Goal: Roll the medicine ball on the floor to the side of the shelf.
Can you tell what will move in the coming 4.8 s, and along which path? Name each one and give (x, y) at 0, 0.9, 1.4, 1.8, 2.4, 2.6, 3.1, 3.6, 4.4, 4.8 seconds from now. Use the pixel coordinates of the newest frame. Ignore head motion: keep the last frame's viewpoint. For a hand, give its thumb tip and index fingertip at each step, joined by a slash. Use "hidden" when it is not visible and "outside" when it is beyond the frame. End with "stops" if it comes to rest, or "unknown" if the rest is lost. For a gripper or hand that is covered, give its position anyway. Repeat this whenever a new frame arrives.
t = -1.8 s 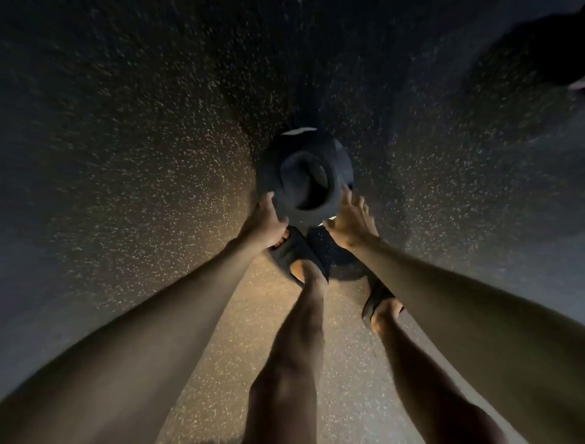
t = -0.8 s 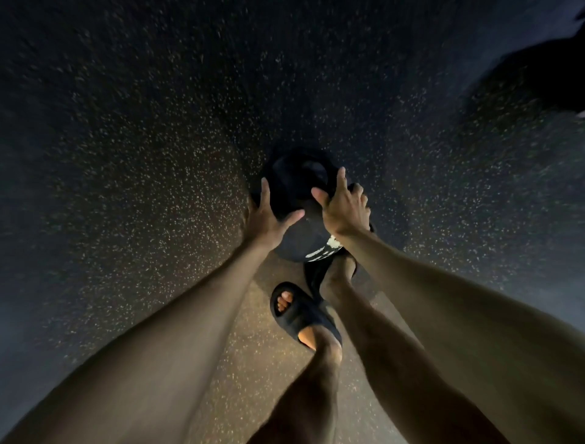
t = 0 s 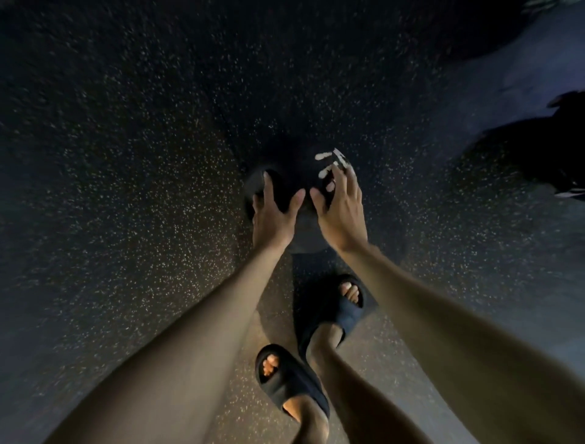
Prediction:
black 7KG medicine ball with handles: (302, 195) (308, 152) (301, 122) (294, 70) (282, 25) (280, 10) outside outside outside outside
left hand: (303, 191)/(266, 173) (292, 136)/(286, 70) (265, 43)/(244, 26) outside outside outside outside outside outside outside
right hand: (314, 190)/(336, 168) (329, 68)/(341, 61) (302, 17)/(338, 23) outside outside outside outside outside outside outside

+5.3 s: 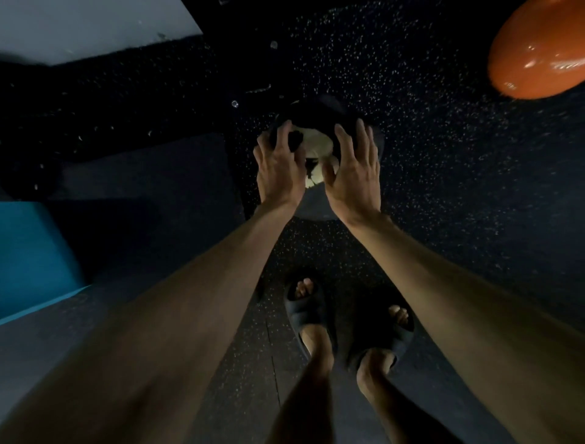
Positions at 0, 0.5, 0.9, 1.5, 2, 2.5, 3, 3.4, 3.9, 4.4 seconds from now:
black 7KG medicine ball with handles: (322, 160) (320, 161) (334, 330) stops
left hand: (308, 146)/(290, 122) (323, 186)/(325, 149) outside/(559, 343) unknown
right hand: (325, 157)/(342, 128) (369, 196)/(383, 158) outside unknown

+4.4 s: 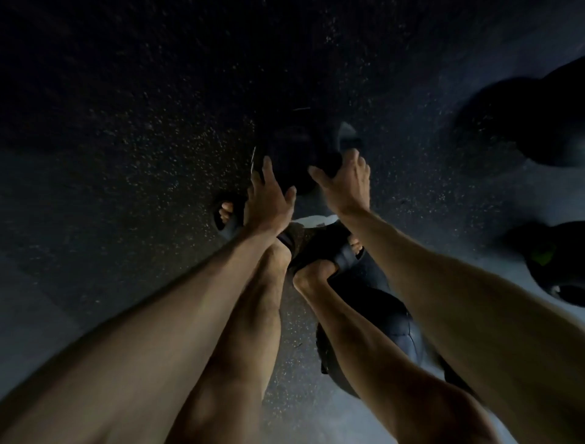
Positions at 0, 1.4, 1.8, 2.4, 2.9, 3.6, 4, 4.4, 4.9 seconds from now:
black 8KG medicine ball with handles: (306, 167) (151, 81) (164, 77) (120, 49) outside outside outside outside outside
left hand: (293, 187)/(265, 156) (120, 112)/(61, 85) (138, 103)/(74, 76) (20, 12)/(23, 47) outside outside outside outside outside
right hand: (306, 163)/(339, 153) (115, 44)/outside (162, 56)/(162, 0) outside outside outside outside outside outside

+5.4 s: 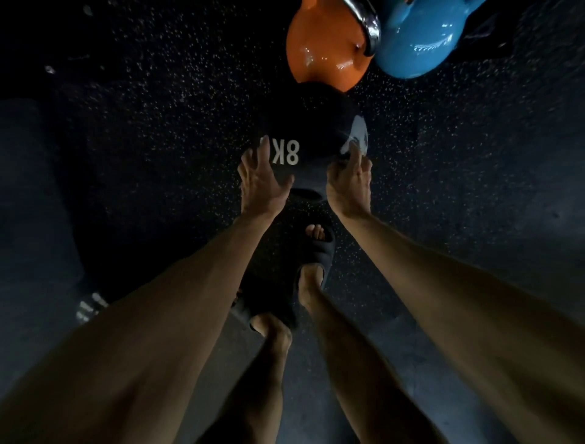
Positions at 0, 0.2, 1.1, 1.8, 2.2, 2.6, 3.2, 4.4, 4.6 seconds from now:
black 7KG medicine ball with handles: (105, 293) (105, 293) (144, 295) (159, 242) (173, 208) (185, 177) (185, 135) (187, 154) (187, 154)
left hand: (289, 178)/(263, 141) (253, 199)/(237, 179) (83, 351)/(85, 331) (124, 285)/(90, 253) (140, 211)/(123, 182) (169, 199)/(118, 168) (173, 179)/(146, 129) outside outside
right hand: (333, 164)/(347, 143) (301, 191)/(309, 163) (109, 342)/(125, 306) (144, 230)/(169, 212) (154, 215)/(187, 191) (177, 176)/(205, 155) (190, 177)/(209, 139) outside outside

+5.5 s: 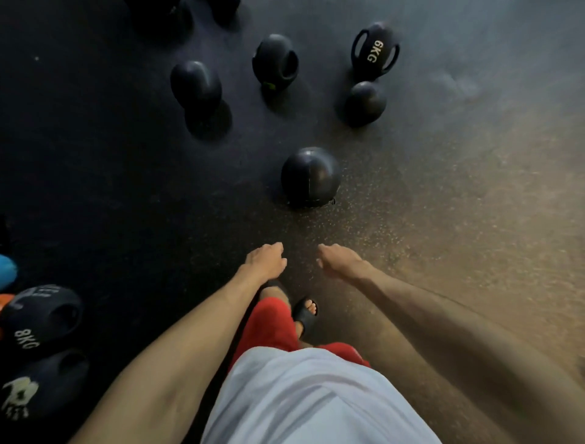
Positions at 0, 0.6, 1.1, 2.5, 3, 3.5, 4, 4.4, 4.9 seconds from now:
large black stitched medicine ball: (311, 176) (311, 176) (311, 176) (256, 186) (226, 191) (207, 191) (177, 202) (157, 208) (120, 214)
left hand: (284, 259)/(279, 253) (313, 182)/(307, 184) (320, 174)/(315, 177) (251, 189)/(235, 193) (250, 180)/(226, 186) (198, 190)/(185, 201) (180, 198)/(157, 203) (140, 215)/(130, 229) (106, 210)/(95, 231)
right hand: (319, 259)/(325, 256) (343, 180)/(343, 182) (337, 162)/(332, 160) (263, 176)/(249, 166) (210, 180)/(201, 175) (214, 174)/(192, 172) (157, 194)/(145, 194) (154, 202)/(128, 199) (93, 207)/(85, 205)

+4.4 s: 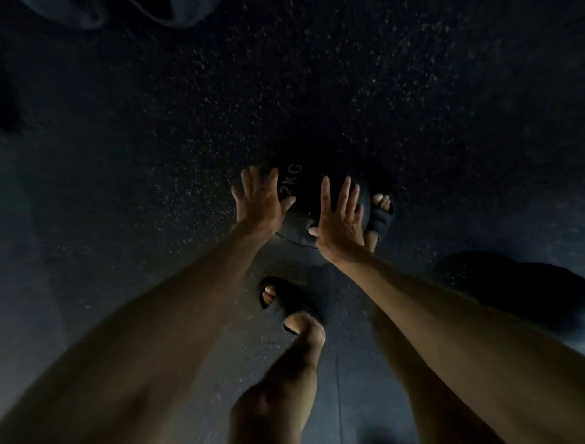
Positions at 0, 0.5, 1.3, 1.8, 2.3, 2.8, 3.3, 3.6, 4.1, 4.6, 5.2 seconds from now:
large black stitched medicine ball: (313, 201) (320, 133) (296, 35) outside outside outside outside stops
left hand: (289, 194)/(271, 165) (315, 132)/(280, 98) (288, 35)/outside outside outside outside outside (387, 15)/(390, 16) (484, 267)/(481, 251) (579, 347)/(567, 330) outside
right hand: (308, 227)/(330, 178) (333, 102)/(346, 80) outside outside outside outside outside (452, 75)/(441, 90) (465, 320)/(457, 315) (552, 380)/(535, 377) outside

